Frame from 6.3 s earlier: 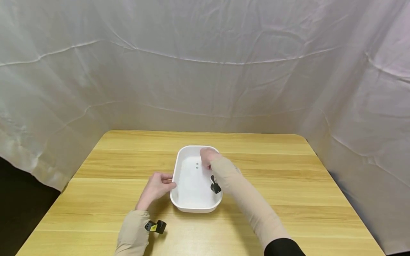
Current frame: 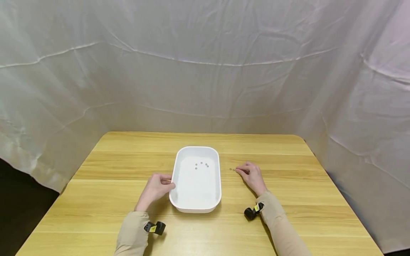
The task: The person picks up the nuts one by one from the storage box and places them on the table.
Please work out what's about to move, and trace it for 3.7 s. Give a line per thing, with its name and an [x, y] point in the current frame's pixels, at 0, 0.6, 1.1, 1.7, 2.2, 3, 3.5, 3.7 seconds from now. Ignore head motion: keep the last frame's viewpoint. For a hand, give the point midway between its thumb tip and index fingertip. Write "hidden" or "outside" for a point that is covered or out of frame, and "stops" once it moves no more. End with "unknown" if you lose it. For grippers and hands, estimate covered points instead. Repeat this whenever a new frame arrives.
right hand: [237, 170] [237, 170] [237, 170] [238, 166] [243, 160] [238, 156] [230, 156] [225, 157]

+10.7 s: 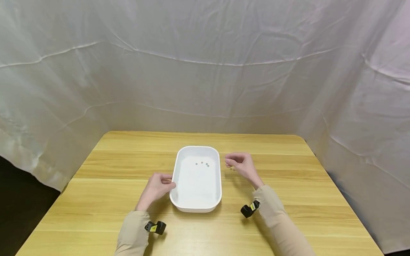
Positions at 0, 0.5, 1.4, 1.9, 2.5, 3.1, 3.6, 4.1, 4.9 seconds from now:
small metal nut: [226, 159] [233, 162] [244, 166] [242, 168] stops
right hand: [227, 159] [235, 161] [245, 165] [243, 167] [242, 169] [242, 169] [242, 169] [243, 169] [247, 162]

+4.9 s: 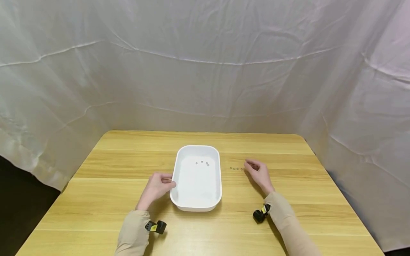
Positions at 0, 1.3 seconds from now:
right hand: [247, 161] [222, 154]

